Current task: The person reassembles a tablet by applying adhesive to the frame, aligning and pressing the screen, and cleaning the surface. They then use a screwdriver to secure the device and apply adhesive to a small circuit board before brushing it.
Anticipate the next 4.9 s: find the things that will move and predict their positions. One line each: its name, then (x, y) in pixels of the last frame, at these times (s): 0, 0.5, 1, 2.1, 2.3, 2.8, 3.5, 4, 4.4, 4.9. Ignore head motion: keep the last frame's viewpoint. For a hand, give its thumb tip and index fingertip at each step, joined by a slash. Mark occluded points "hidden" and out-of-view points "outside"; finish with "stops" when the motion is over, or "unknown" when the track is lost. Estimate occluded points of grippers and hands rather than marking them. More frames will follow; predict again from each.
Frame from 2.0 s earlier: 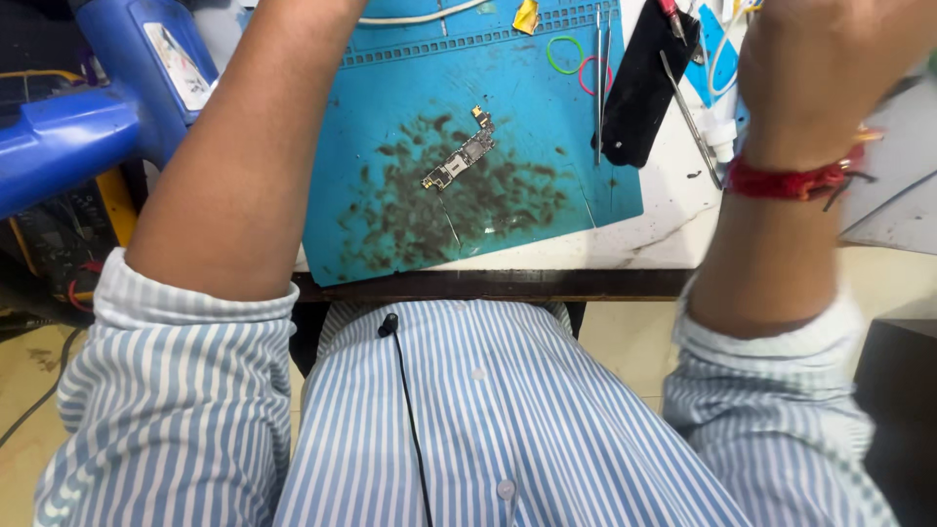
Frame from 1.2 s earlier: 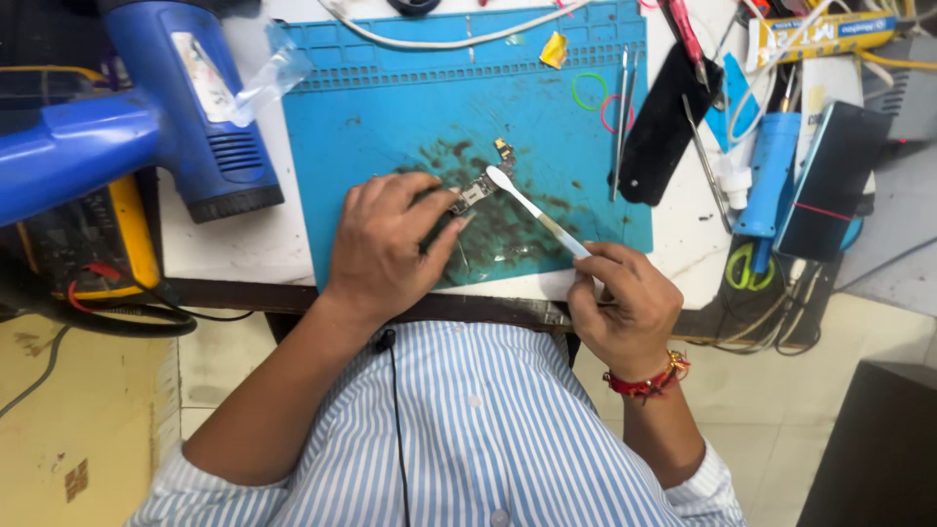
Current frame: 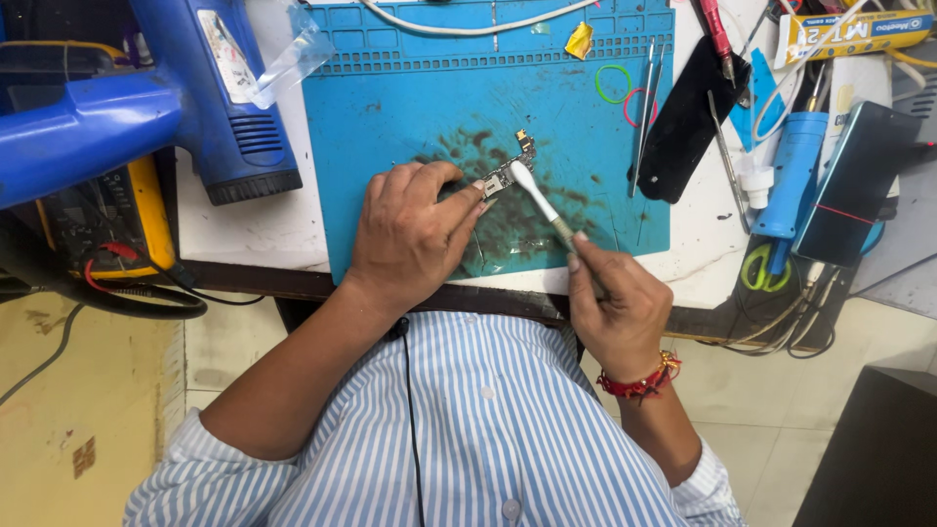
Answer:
white toothbrush: (555, 218) (557, 219) (558, 217) (546, 227) (546, 231) (616, 206) (564, 212) (549, 216) (597, 205) (561, 192)
right hand: (572, 258)/(575, 237) (574, 257)/(579, 236) (575, 258)/(579, 235) (574, 258)/(576, 236) (572, 256)/(575, 236) (614, 243)/(618, 217) (573, 245)/(560, 215) (582, 244)/(564, 213) (611, 224)/(600, 209) (591, 213)/(564, 195)

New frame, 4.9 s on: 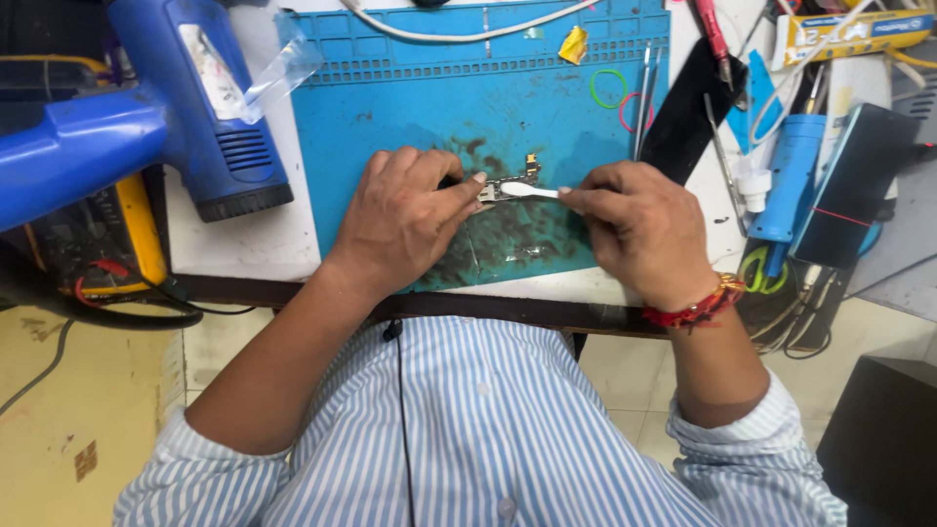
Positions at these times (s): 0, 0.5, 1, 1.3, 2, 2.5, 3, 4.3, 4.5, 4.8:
white toothbrush: (556, 195) (564, 192) (565, 185) (566, 186) (535, 196) (529, 193) (535, 195) (549, 187) (526, 172) (486, 173)
small circuit board: (498, 190) (502, 190) (502, 188) (502, 189) (499, 191) (502, 188) (502, 187) (488, 174) stops
left hand: (477, 209)/(483, 181) (479, 208)/(486, 183) (478, 210)/(484, 185) (478, 211)/(485, 183) (477, 211)/(483, 185) (476, 211)/(481, 185) (476, 211)/(481, 186) (476, 207)/(466, 173) stops
right hand: (587, 215)/(559, 197) (595, 212)/(562, 194) (596, 208)/(565, 190) (591, 203)/(564, 187) (594, 210)/(566, 194) (584, 211)/(557, 193) (589, 217)/(561, 199) (555, 203)/(564, 173) (531, 181)/(538, 147) (516, 212)/(499, 175)

